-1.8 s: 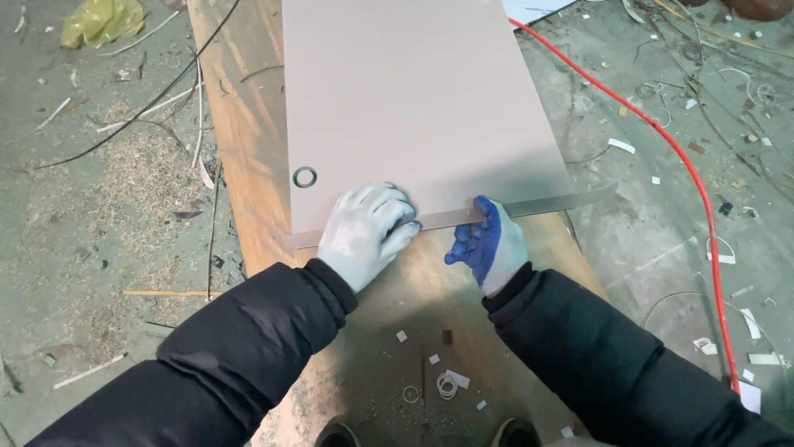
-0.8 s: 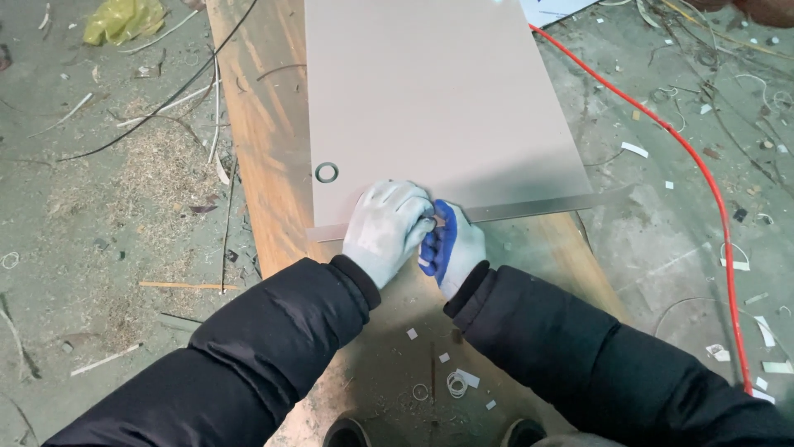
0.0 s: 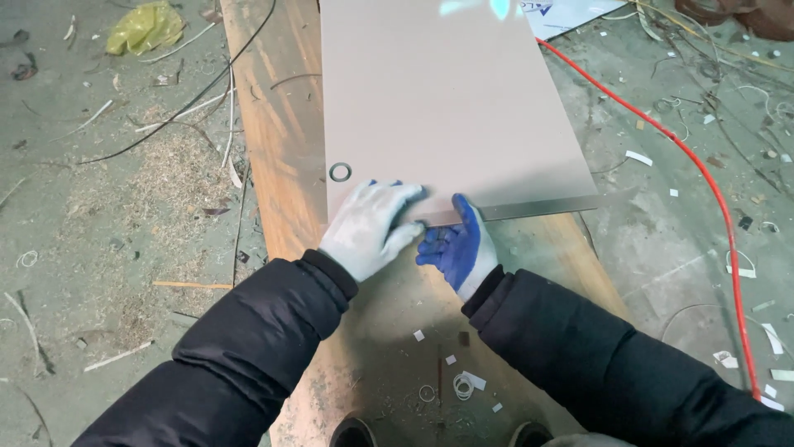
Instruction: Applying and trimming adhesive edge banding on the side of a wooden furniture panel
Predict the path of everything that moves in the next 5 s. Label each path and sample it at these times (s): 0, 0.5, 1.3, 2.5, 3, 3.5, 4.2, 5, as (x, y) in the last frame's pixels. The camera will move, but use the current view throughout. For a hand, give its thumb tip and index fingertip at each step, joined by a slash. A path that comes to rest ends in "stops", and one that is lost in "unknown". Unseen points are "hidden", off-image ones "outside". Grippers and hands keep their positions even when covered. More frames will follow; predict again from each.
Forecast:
left hand: (418, 225)/(416, 194) (401, 224)/(388, 210) (395, 224)/(389, 206) (354, 226)/(340, 219) (350, 232)/(329, 197) (349, 231)/(345, 212) (344, 228)/(340, 221) (354, 231)/(345, 221)
right hand: (464, 190)/(433, 223) (403, 196)/(392, 233) (397, 199)/(395, 233) (365, 205)/(371, 240) (368, 207)/(365, 243) (366, 205)/(367, 250) (351, 205)/(360, 241) (355, 208)/(361, 237)

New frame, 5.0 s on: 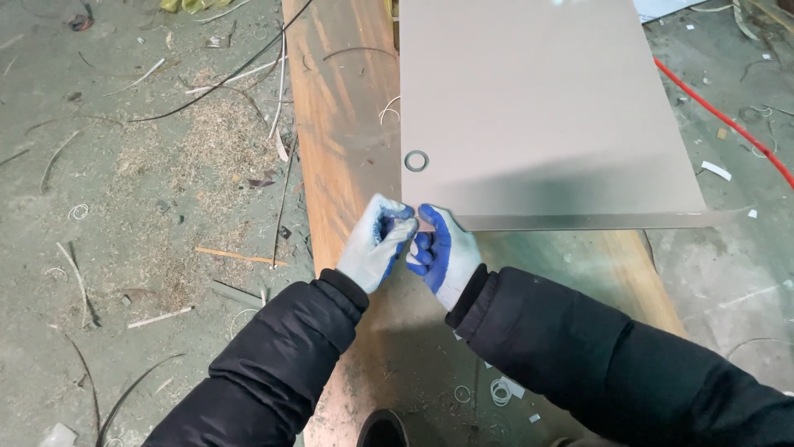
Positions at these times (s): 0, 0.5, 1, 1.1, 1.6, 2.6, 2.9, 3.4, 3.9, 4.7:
grey-beige edge banding strip: (561, 222) (559, 222) (557, 222) (558, 223) (542, 227) (534, 223) stops
left hand: (415, 224)/(405, 212) (416, 219)/(411, 210) (417, 220)/(412, 207) (416, 222)/(412, 208) (426, 218)/(387, 182) (497, 225)/(505, 241) (522, 224)/(525, 247) (527, 221)/(534, 244) (515, 242)/(523, 253) (459, 211)/(464, 236)
right hand: (421, 201)/(425, 233) (430, 205)/(420, 237) (427, 215)/(415, 245) (440, 217)/(429, 248) (581, 207)/(564, 239) (546, 228)/(533, 243) (538, 234)/(533, 245) (570, 215)/(574, 245) (601, 223)/(565, 236) (657, 205)/(618, 229)

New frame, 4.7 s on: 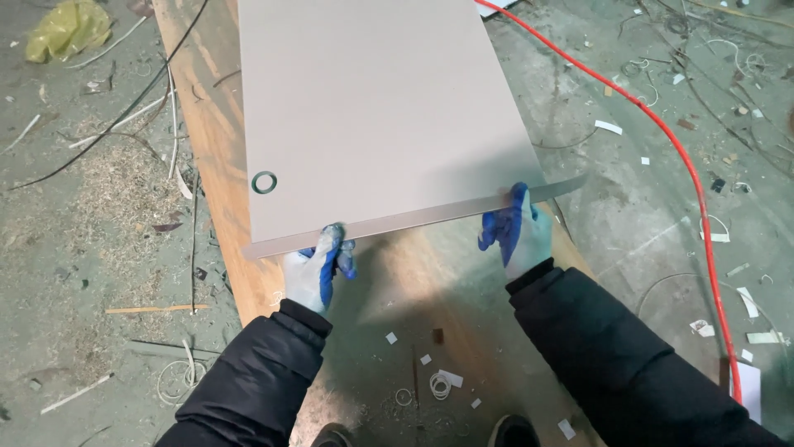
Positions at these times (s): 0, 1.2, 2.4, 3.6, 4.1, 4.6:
left hand: (338, 222)/(349, 246) (277, 224)/(296, 255) (275, 259)/(263, 233) (278, 243)/(268, 230) stops
right hand: (520, 179)/(493, 209) (547, 173)/(515, 192) (538, 209)/(562, 165) (544, 190)/(547, 210) (540, 192)/(531, 205) (531, 195)/(528, 209)

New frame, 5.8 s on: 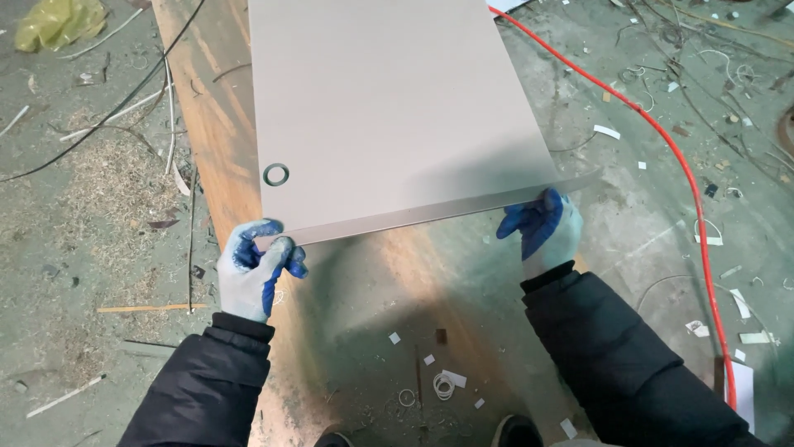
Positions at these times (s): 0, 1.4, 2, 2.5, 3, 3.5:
left hand: (285, 241)/(276, 227) (275, 236)/(267, 224) (274, 236)/(265, 224) (272, 234)/(265, 222) (270, 238)/(256, 199) (161, 150)/(177, 144)
right hand: (552, 188)/(529, 201) (527, 189)/(530, 207) (543, 190)/(532, 210) (538, 192)/(527, 212) (523, 213)/(513, 224) (625, 123)/(589, 144)

